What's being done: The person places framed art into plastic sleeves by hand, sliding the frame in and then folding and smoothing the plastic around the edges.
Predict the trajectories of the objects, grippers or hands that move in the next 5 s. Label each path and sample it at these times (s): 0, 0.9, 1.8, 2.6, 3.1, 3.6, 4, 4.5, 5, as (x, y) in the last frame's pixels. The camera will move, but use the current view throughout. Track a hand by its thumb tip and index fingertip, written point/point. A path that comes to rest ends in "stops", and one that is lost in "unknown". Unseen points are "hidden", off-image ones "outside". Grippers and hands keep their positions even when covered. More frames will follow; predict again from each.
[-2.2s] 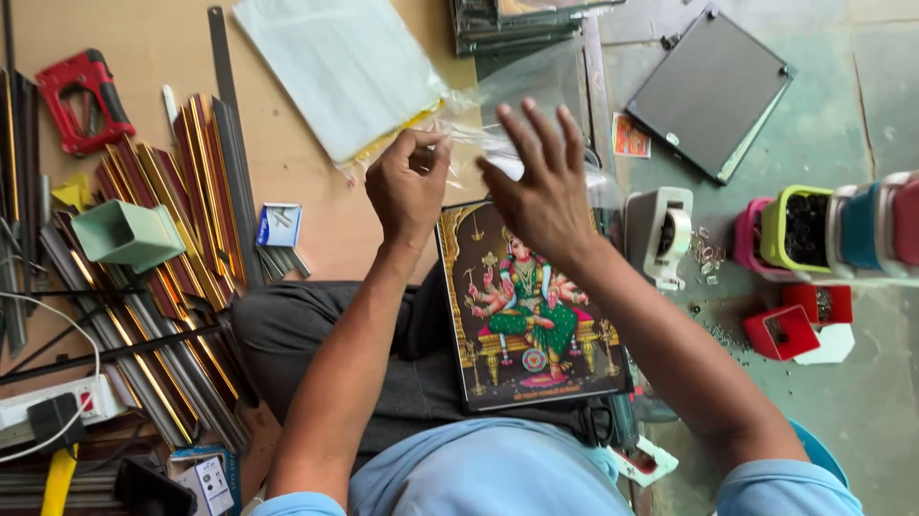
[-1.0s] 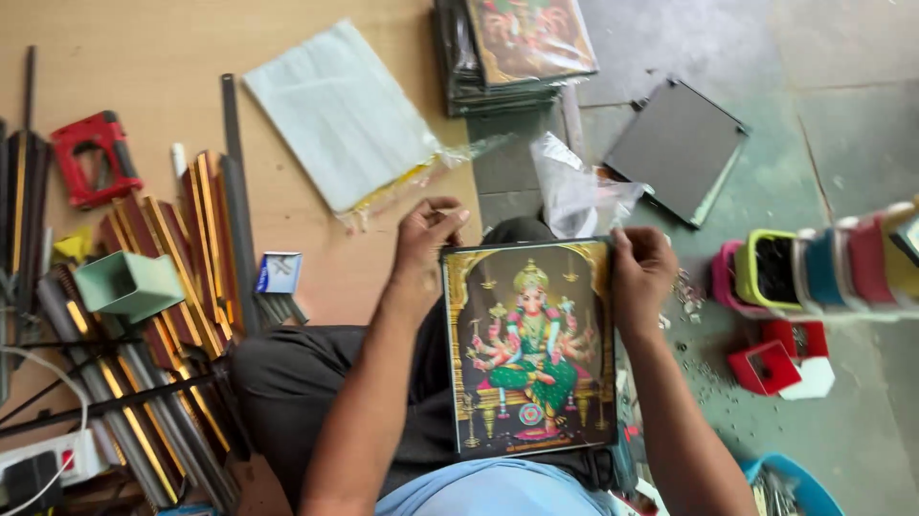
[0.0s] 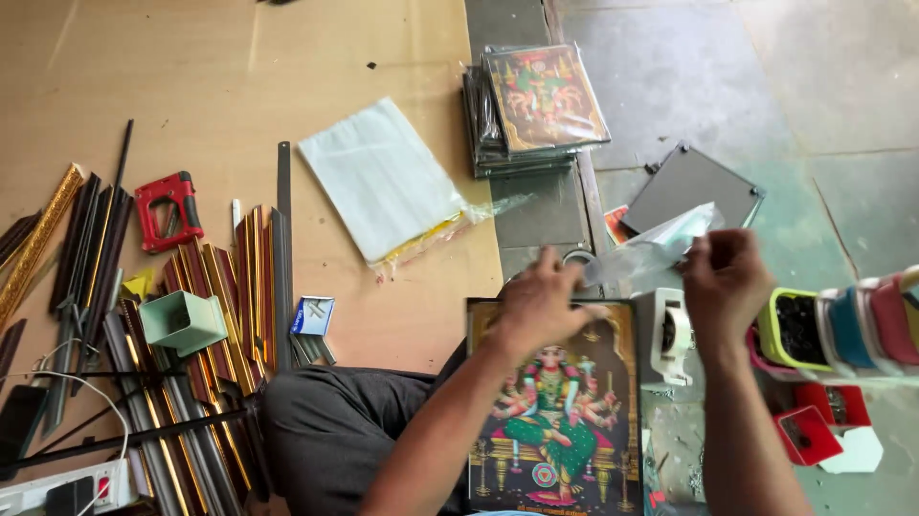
framed goddess picture: (553, 409) (548, 400) (538, 391) (538, 391) (541, 397) (544, 394) (544, 397) (537, 392) (533, 392)
clear plastic sleeve: (649, 249) (629, 249) (586, 227) (551, 206) (549, 257) (543, 240) (534, 250) (522, 239) (517, 259)
left hand: (602, 308)/(581, 274) (575, 304)/(563, 291) (595, 217)/(599, 186) (479, 261)/(469, 263) (477, 290)/(467, 293) (464, 291)/(461, 291) (458, 305)/(452, 307) (448, 302)/(442, 304) (450, 354)/(446, 353)
right hand: (698, 235)/(704, 241) (658, 214)/(668, 217) (607, 197)/(611, 188) (620, 271)/(630, 268) (610, 304)/(613, 303) (608, 315)/(611, 321) (612, 316)/(617, 325) (612, 315)/(616, 319) (617, 342)/(609, 341)

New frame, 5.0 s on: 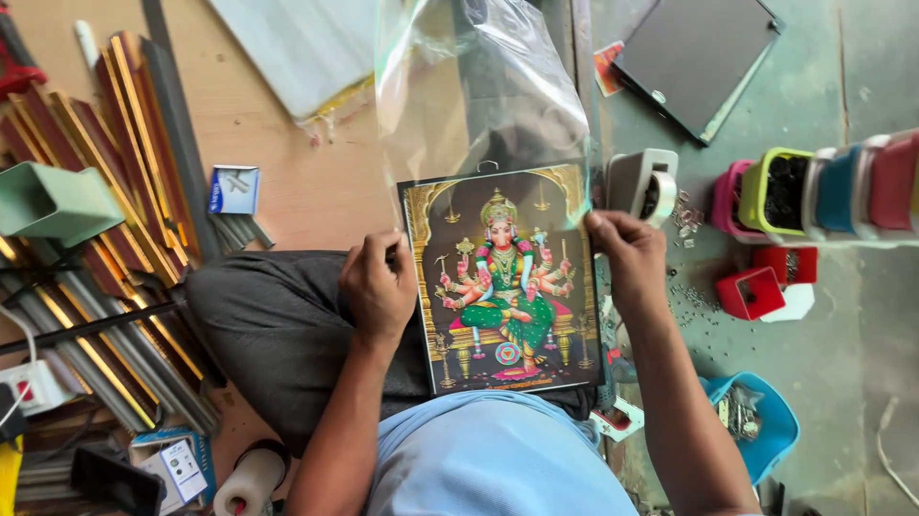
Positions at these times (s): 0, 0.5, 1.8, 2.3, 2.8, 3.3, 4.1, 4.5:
framed goddess picture: (501, 280) (501, 280) (485, 308) (476, 312) (475, 314) (488, 283) (506, 202) (497, 196)
clear plastic sleeve: (485, 115) (496, 222) (492, 280) (482, 284) (481, 293) (488, 280) (507, 219) (484, 224)
left hand: (403, 239)/(397, 239) (422, 348)/(414, 325) (387, 210)/(359, 142) (447, 209)/(439, 200) (444, 220)/(430, 210) (404, 328)/(409, 318) (422, 329)/(420, 335) (412, 282)/(397, 294)
right hand: (598, 218)/(588, 216) (610, 304)/(604, 307) (582, 221)/(571, 221) (572, 230)/(558, 221) (574, 236)/(560, 224) (569, 270)/(559, 282) (582, 268)/(573, 258) (573, 232)/(561, 226)

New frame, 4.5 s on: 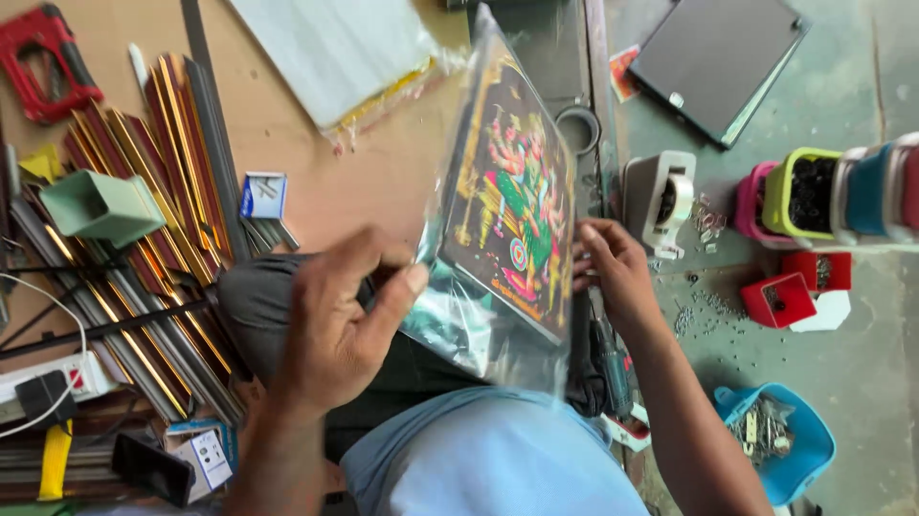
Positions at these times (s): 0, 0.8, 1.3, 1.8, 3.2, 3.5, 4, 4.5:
framed goddess picture: (510, 193) (328, 294) (329, 296) (299, 305) (264, 280) (296, 303) (339, 314) (337, 314)
clear plastic sleeve: (498, 222) (316, 299) (336, 292) (299, 303) (259, 284) (293, 306) (346, 310) (344, 309)
left hand: (419, 271)/(405, 282) (111, 345)/(118, 349) (192, 342)/(172, 328) (118, 376)/(96, 372) (88, 311)/(72, 312) (97, 358)/(73, 351) (180, 412)/(166, 413) (185, 414)/(183, 418)
right hand: (588, 232)/(577, 226) (454, 221)/(453, 205) (458, 224)/(458, 209) (461, 209)/(453, 201) (389, 193)/(383, 178) (428, 213)/(425, 218) (416, 251)/(422, 251) (281, 375)/(254, 362)

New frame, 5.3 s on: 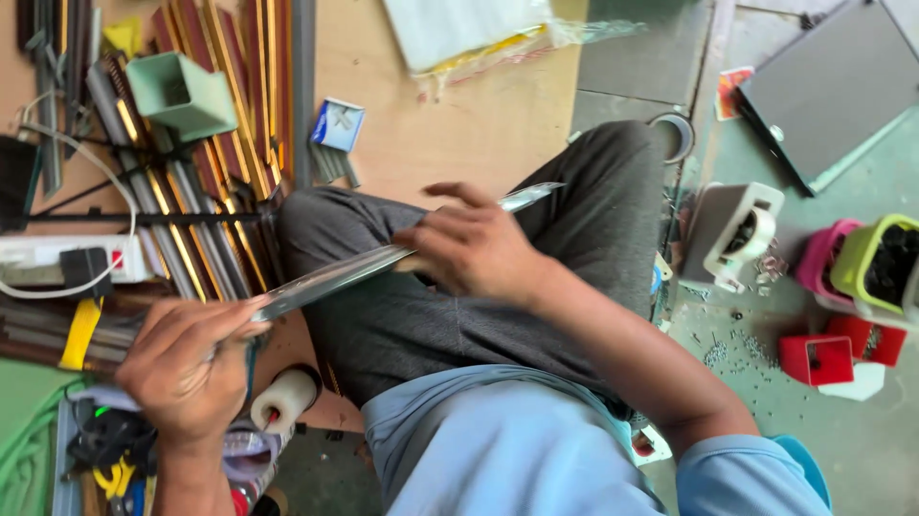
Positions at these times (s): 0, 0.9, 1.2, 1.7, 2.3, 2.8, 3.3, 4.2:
framed goddess picture: (402, 255) (401, 180) (459, 186) (453, 198) (498, 213) (486, 214) (494, 215) (391, 187)
clear plastic sleeve: (402, 255) (398, 180) (456, 187) (450, 199) (498, 213) (486, 214) (494, 215) (389, 185)
left hand: (259, 311)/(256, 305) (382, 5)/(389, 12) (472, 18)/(479, 30) (466, 30)/(475, 30) (536, 53)/(538, 52) (529, 55)/(529, 58) (521, 55)/(519, 53) (369, 30)/(381, 54)
right hand: (399, 270)/(399, 242) (734, 274)/(741, 268) (724, 260)/(709, 265) (716, 297)/(727, 298) (547, 118)/(550, 142) (531, 125)/(524, 150) (525, 123)/(539, 144) (726, 269)/(722, 261)

